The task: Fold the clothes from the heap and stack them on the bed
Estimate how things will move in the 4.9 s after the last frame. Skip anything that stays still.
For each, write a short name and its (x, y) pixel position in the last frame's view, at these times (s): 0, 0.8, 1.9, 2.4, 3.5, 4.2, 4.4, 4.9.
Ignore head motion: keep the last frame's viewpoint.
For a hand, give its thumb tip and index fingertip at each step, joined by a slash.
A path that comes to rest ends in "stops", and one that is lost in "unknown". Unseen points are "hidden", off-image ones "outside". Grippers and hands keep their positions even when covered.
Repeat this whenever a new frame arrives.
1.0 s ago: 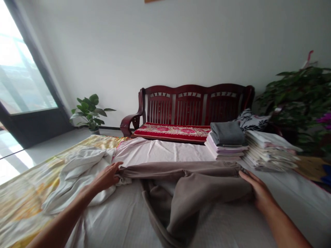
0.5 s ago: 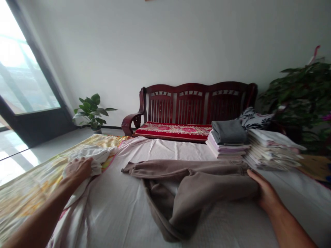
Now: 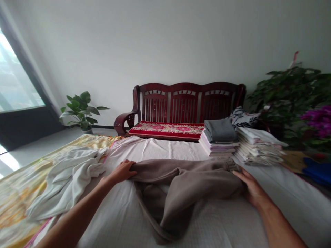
left hand: (135, 171)/(136, 165) (137, 209)/(147, 195) (124, 163)/(123, 163) (136, 151)/(135, 151) (143, 144)/(144, 143) (188, 165)/(188, 158) (156, 155)/(157, 149) (141, 150)/(144, 149)
right hand: (232, 170)/(230, 162) (231, 175)/(230, 162) (231, 168)/(233, 169) (224, 159)/(224, 161) (191, 191)/(185, 190) (204, 173)/(204, 163) stops

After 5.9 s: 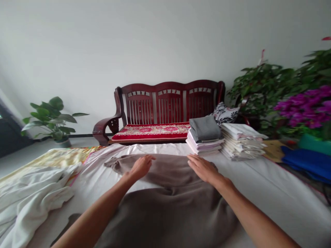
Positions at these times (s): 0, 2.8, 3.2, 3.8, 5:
gray-brown trousers: (168, 194) (172, 191) (174, 189) (176, 187) (169, 192)
left hand: (149, 161)/(155, 160) (126, 147)/(122, 148) (134, 163)/(135, 157) (179, 200)/(176, 180) (105, 239)/(112, 210)
right hand: (189, 163)/(185, 158) (210, 162)/(211, 164) unknown

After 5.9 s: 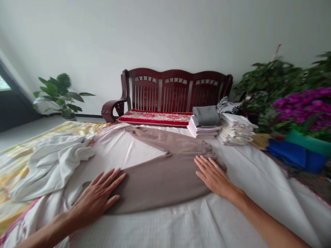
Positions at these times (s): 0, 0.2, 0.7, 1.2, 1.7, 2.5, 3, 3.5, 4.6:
gray-brown trousers: (168, 165) (168, 165) (168, 165) (168, 165) (168, 165) (170, 162) (171, 142) (174, 147) (169, 158)
left hand: (120, 195)/(127, 176) (111, 196)/(120, 177) (167, 142)/(166, 137) (144, 137)/(143, 132) (122, 162)/(121, 163) (100, 174)/(106, 173) (129, 120)/(128, 121) (137, 127)/(138, 127) (126, 144)/(126, 143)
right hand: (197, 171)/(193, 160) (206, 171)/(201, 161) (178, 150)/(177, 143) (187, 150)/(186, 143) (210, 159)/(205, 157) (226, 172)/(217, 168) (212, 138)/(207, 137) (206, 137)/(204, 140) (208, 144)/(211, 147)

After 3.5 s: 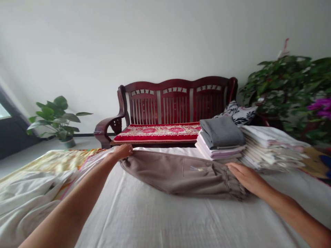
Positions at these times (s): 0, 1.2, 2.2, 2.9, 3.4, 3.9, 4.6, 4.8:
gray-brown trousers: (181, 175) (177, 205) (175, 208) (174, 216) (176, 217) (173, 223) stops
left hand: (131, 153)/(132, 152) (109, 189)/(111, 186) (130, 199)/(132, 182) outside outside outside outside outside
right hand: (228, 166)/(224, 169) (236, 183)/(240, 184) (197, 203)/(191, 186) (233, 217)/(230, 215) (211, 233)/(204, 222) (208, 226)/(198, 214) outside/(182, 236) outside/(182, 236)

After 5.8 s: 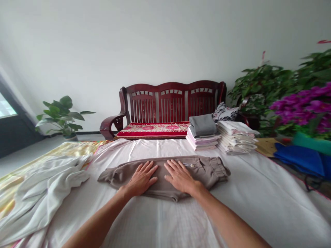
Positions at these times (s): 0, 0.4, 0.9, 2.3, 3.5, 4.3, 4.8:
gray-brown trousers: (163, 176) (163, 176) (165, 176) (168, 170) (163, 170) (170, 169) (169, 169)
left hand: (157, 177)/(158, 165) (132, 171)/(133, 163) (126, 166)/(126, 166) (127, 182)/(131, 181) (153, 167)/(153, 157) (159, 152)/(159, 152) unknown
right hand: (165, 176)/(164, 164) (185, 167)/(184, 158) (207, 162)/(206, 162) (207, 183)/(203, 187) (168, 165)/(166, 158) (196, 163)/(194, 157) (197, 163)/(193, 158)

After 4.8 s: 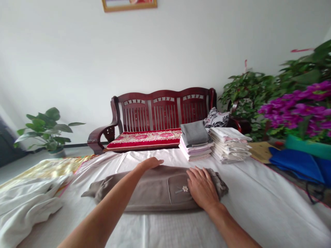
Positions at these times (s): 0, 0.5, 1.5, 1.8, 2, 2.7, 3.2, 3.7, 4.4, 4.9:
right hand: (190, 178)/(186, 172) (190, 178)/(186, 173) (187, 180)/(185, 169) (186, 181)/(185, 170) (186, 180)/(188, 169) (192, 178)/(193, 169) (188, 179)/(188, 168) (167, 216)/(160, 199) (194, 183)/(192, 174) (173, 203)/(171, 204)

